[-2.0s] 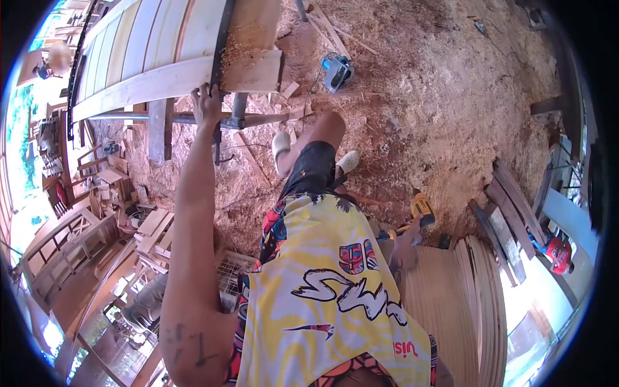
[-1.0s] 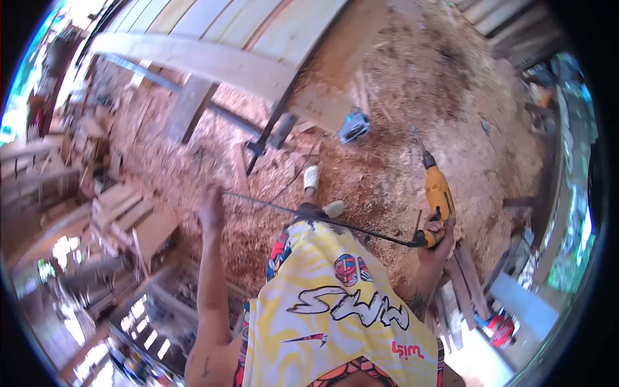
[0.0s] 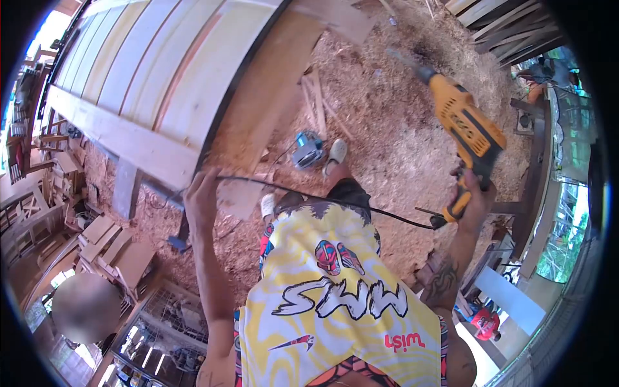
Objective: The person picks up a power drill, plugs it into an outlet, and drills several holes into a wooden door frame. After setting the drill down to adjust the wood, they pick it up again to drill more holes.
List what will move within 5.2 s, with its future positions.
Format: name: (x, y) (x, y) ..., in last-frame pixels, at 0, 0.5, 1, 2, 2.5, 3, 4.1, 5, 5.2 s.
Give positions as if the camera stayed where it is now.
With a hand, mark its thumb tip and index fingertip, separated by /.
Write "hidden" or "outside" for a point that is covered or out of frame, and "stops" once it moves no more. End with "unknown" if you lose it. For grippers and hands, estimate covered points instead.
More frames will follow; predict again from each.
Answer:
yellow and black corded power drill: (466, 126) outside outside outside outside outside outside outside outside
left hand: (217, 180)/(218, 169) (256, 131)/(257, 119) (294, 17)/(288, 22) outside outside outside outside outside outside
right hand: (468, 168)/(464, 163) (451, 21)/(453, 30) outside outside outside outside outside outside outside

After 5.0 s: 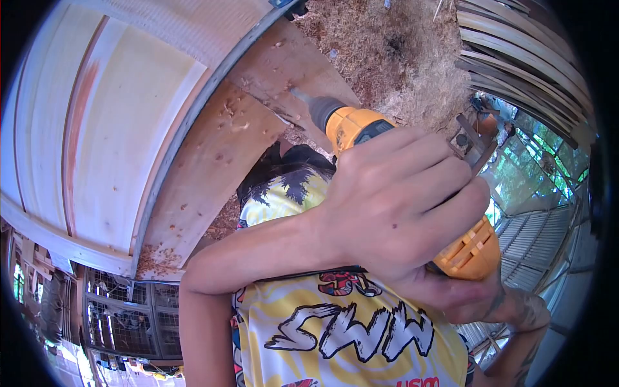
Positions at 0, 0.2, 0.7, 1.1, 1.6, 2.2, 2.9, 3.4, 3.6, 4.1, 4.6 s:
yellow and black corded power drill: (401, 184) (393, 174) (365, 146) (417, 198) (443, 224) (396, 214) (384, 207) (380, 209) (372, 209) (365, 214) (356, 215)
left hand: (475, 273)/(470, 197) (467, 265)/(455, 180) (430, 219)/(405, 128) (488, 299)/(480, 203) (503, 351)/(528, 258) (481, 366)/(504, 259) (481, 368)/(487, 269) outside/(487, 276) outside/(496, 268) outside/(509, 255) unknown
right hand: (429, 297)/(429, 241) (427, 282)/(428, 232) (402, 226)/(410, 193) (430, 293)/(448, 252) (434, 328)/(467, 293) (414, 335)/(441, 287) (411, 340)/(435, 291) (414, 350)/(443, 293) (407, 353)/(442, 292) (401, 356)/(437, 293) (404, 357)/(418, 289)

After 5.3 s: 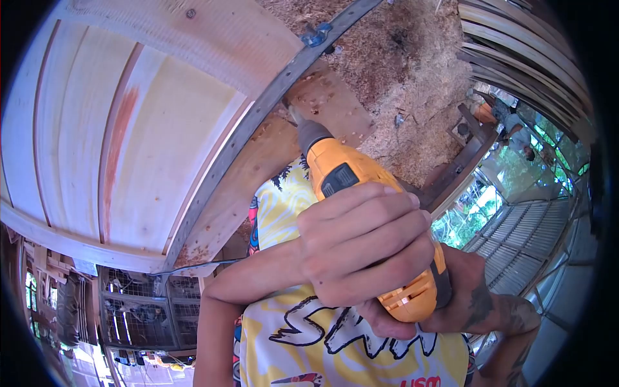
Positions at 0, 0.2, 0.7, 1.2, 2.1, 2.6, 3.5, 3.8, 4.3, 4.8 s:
yellow and black corded power drill: (372, 221) (369, 218) (367, 208) (364, 201) (365, 202) (363, 201) (363, 212) (363, 204) (364, 207) (351, 197)
left hand: (410, 312)/(417, 235) (409, 328)/(415, 233) (406, 318)/(408, 220) (400, 311)/(404, 208) (419, 290)/(411, 214) (418, 286)/(407, 202) (410, 273)/(394, 209) (405, 260)/(384, 195) (413, 263)/(397, 204) (401, 242)/(381, 186)
right hand: (403, 300)/(417, 256) (405, 292)/(417, 260) (412, 279)/(422, 251) (414, 268)/(424, 238) (414, 262)/(429, 240) (417, 257)/(426, 230) (420, 242)/(424, 217) (417, 231)/(422, 209) (415, 244)/(427, 217) (408, 231)/(416, 203)

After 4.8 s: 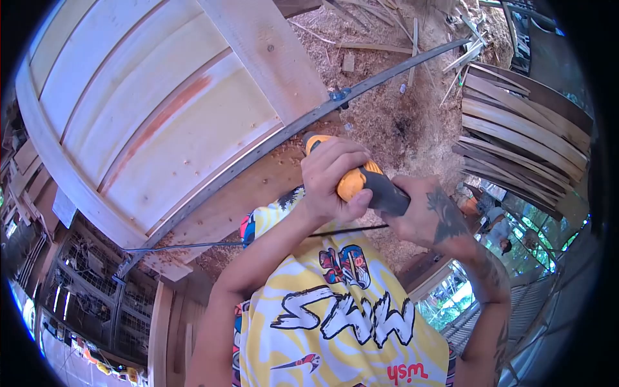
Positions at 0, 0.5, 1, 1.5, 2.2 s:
yellow and black corded power drill: (346, 174) (407, 261) (289, 343) outside (149, 382)
left hand: (378, 196)/(367, 162) (427, 319)/(425, 286) (301, 373)/(294, 348) outside outside/(140, 378)
right hand: (383, 213)/(389, 197) (404, 293)/(418, 278) (304, 326)/(306, 325) (245, 296)/(245, 292) (102, 318)/(106, 310)

